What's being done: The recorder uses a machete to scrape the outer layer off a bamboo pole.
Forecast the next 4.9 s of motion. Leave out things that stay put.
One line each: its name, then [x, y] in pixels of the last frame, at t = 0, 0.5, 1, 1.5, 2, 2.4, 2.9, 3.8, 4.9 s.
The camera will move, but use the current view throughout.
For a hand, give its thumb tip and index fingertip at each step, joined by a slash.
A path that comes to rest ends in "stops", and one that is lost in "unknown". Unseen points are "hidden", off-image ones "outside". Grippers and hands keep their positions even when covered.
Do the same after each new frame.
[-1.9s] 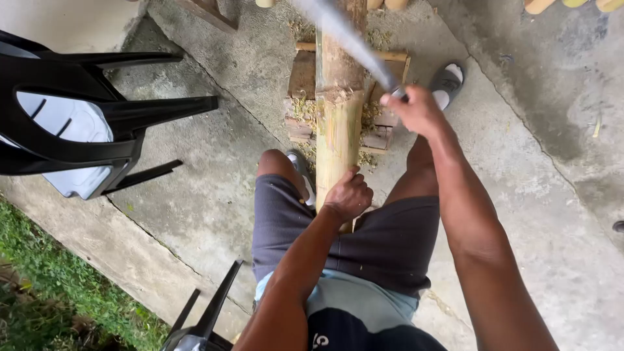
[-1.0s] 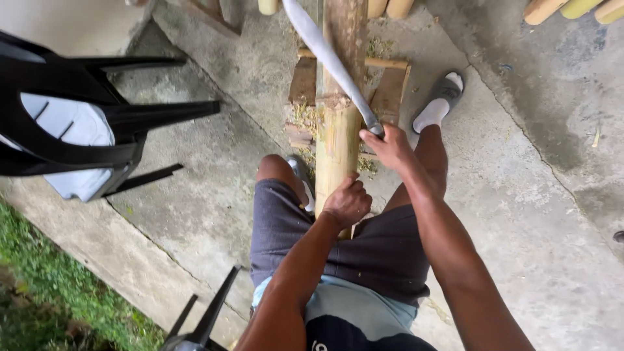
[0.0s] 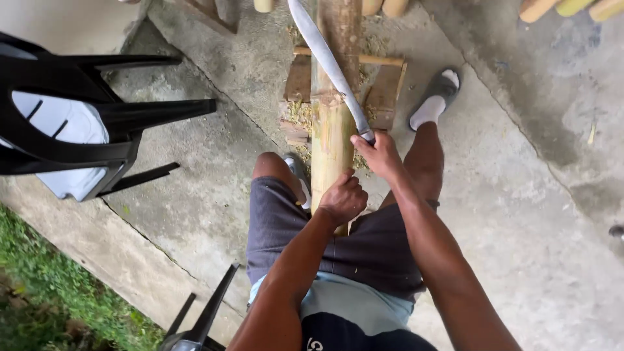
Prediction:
machete with a long steel blade: [333, 70] [385, 52] [390, 57] [310, 79] [330, 64] [310, 74] [416, 50] [324, 68] [343, 58]
right hand: [366, 128]/[367, 135] [374, 124]/[377, 130] [370, 121]/[377, 134] [345, 139]/[355, 145] [354, 132]/[366, 134] [346, 140]/[355, 148] [382, 110]/[381, 119] [353, 133]/[364, 137] [364, 119]/[375, 128]

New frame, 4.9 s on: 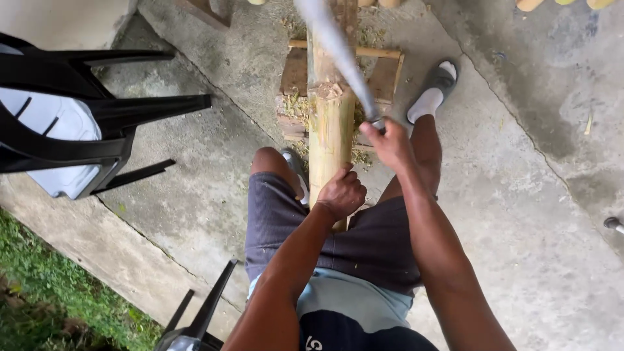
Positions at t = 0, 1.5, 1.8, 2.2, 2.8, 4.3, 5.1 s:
machete with a long steel blade: [343, 57] [377, 46] [365, 53] [420, 54] [388, 48] [373, 55] [326, 59]
right hand: [364, 119]/[375, 128] [367, 111]/[371, 117] [363, 116]/[372, 125] [379, 108]/[380, 121] [377, 102]/[383, 117] [369, 114]/[376, 125] [350, 126]/[367, 131]

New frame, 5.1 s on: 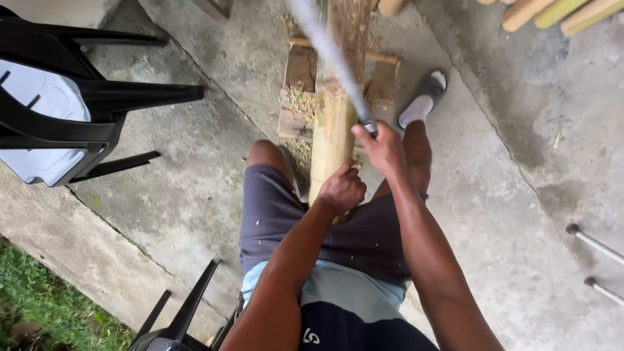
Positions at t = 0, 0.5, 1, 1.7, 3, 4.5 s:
machete with a long steel blade: [335, 60] [422, 43] [343, 61] [353, 59] [333, 69] [335, 72]
right hand: [352, 126]/[367, 132] [390, 106]/[388, 116] [358, 129]/[371, 137] [366, 124]/[378, 131] [356, 133]/[367, 142] [361, 142]/[379, 148]

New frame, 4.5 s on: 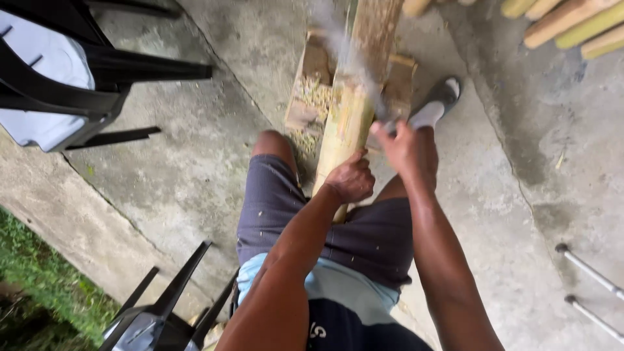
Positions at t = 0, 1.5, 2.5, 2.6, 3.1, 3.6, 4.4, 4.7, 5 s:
machete with a long steel blade: [351, 64] [350, 104] [352, 93] [353, 141] [353, 144] [356, 120] [366, 107] [368, 94] [371, 88]
left hand: [369, 188]/[359, 188] [359, 202]/[356, 201] [361, 213]/[354, 213] [361, 214]/[354, 215] [358, 214]/[352, 213] [360, 212]/[354, 210] [361, 213]/[354, 212] stops
right hand: [369, 139]/[386, 148] [388, 158]/[401, 153] [391, 155]/[398, 152] [386, 149]/[397, 148] [390, 155]/[401, 155] [386, 149]/[397, 150] [384, 153]/[392, 150] [377, 149]/[385, 146] [378, 147]/[385, 143]

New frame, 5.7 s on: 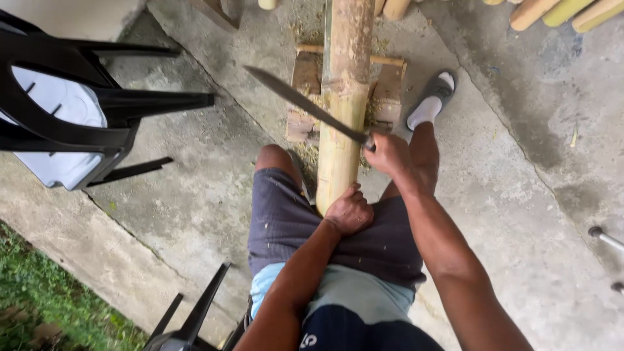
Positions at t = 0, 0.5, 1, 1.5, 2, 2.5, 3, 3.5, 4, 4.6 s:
machete with a long steel blade: [310, 108] [348, 119] [333, 82] [336, 76] [348, 84] [348, 91] [353, 98] [348, 103] [365, 105] [340, 80]
left hand: [368, 213]/[359, 212] [375, 201]/[358, 195] [374, 199]/[359, 195] [373, 201]/[357, 197] [372, 199]/[357, 196] [370, 204]/[356, 197] [371, 203]/[356, 199] [372, 197]/[357, 196] stops
right hand: [365, 140]/[372, 139] [371, 140]/[377, 143] [372, 141]/[377, 145] [372, 136]/[377, 138] [373, 144]/[378, 148] [366, 150]/[372, 152] [367, 155]/[373, 157] [380, 149]/[392, 148] [407, 140]/[412, 135] [375, 139]/[387, 133]

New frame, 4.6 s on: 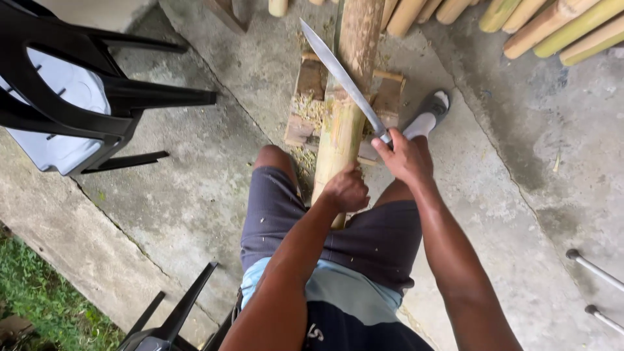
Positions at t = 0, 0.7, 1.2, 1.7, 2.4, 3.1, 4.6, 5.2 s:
machete with a long steel blade: [346, 83] [406, 53] [351, 76] [412, 49] [372, 63] [396, 67] [432, 47] [362, 63]
right hand: [374, 143]/[386, 140] [403, 118]/[408, 124] [379, 140]/[392, 141] [390, 115]/[401, 120] [382, 136]/[395, 138] [388, 139]/[403, 144] [398, 104]/[406, 114] [374, 137]/[388, 137]

